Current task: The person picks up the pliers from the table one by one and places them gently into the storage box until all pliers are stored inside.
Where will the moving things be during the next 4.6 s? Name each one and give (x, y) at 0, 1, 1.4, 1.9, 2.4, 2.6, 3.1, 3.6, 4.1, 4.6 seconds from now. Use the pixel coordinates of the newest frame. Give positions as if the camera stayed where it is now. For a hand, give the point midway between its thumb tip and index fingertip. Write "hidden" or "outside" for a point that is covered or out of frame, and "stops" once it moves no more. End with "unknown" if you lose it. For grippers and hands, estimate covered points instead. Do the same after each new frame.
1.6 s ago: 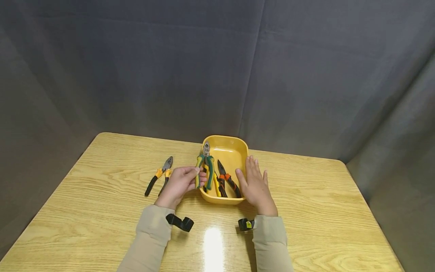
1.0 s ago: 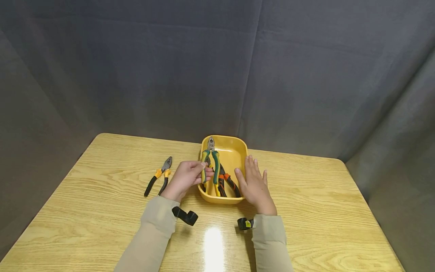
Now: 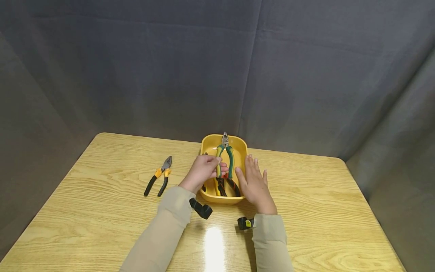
green and yellow pliers: (225, 150) (232, 154) (232, 158) (233, 161) (232, 162) (232, 162) (231, 165) stops
left hand: (224, 159) (230, 164) (230, 166) (229, 167) (230, 168) (230, 168) (230, 168) (230, 170) (229, 165) (229, 166)

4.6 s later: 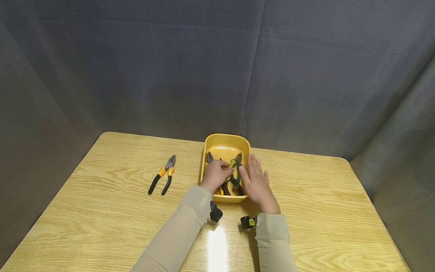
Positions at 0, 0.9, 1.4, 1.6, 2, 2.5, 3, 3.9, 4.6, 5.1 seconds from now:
left hand: (232, 165) (232, 166) (232, 166) (232, 166) (233, 165) (233, 163) (233, 161) (233, 156) (227, 152) (219, 152)

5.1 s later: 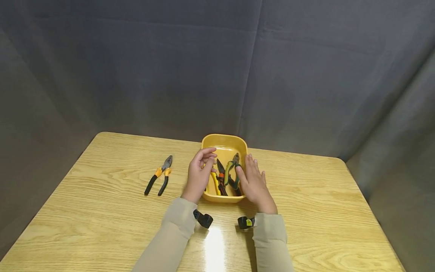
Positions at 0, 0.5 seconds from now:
left hand: (216, 152) (200, 155)

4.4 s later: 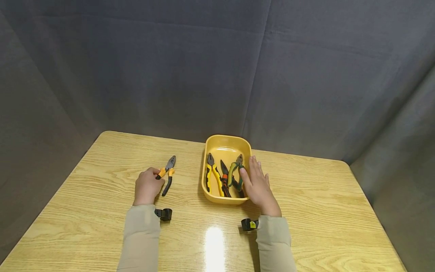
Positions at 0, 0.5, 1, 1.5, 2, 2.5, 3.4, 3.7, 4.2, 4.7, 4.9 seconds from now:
orange and black combination pliers: (167, 172) (167, 172) (167, 172) (170, 172) (171, 173) (171, 173) (174, 170) (175, 169) (176, 166) (178, 162) (180, 162)
left hand: (165, 173) (164, 173) (164, 172) (169, 177) (171, 180) (171, 176) (173, 172) (174, 172) (175, 170) (177, 166) (178, 166)

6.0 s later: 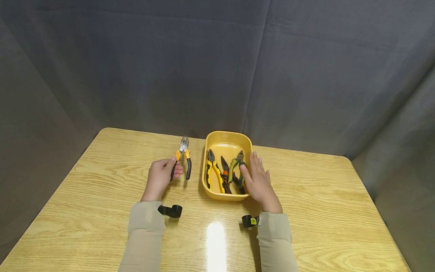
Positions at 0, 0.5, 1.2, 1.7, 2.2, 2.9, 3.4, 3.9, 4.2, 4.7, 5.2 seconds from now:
orange and black combination pliers: (183, 154) (184, 152) (186, 151) (189, 150) (194, 151) (201, 153) (206, 155) (209, 157) (209, 157) (212, 153) (218, 149)
left hand: (181, 159) (182, 157) (184, 156) (188, 156) (193, 156) (200, 158) (205, 160) (207, 161) (208, 161) (210, 157) (216, 153)

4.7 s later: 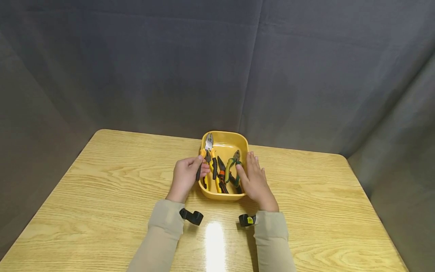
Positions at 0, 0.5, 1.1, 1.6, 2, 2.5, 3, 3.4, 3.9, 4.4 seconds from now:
orange and black combination pliers: (208, 153) (214, 149) (219, 147) (219, 149) (221, 151) (222, 154) (220, 158) stops
left hand: (206, 157) (213, 153) (218, 151) (218, 152) (219, 156) (218, 159) stops

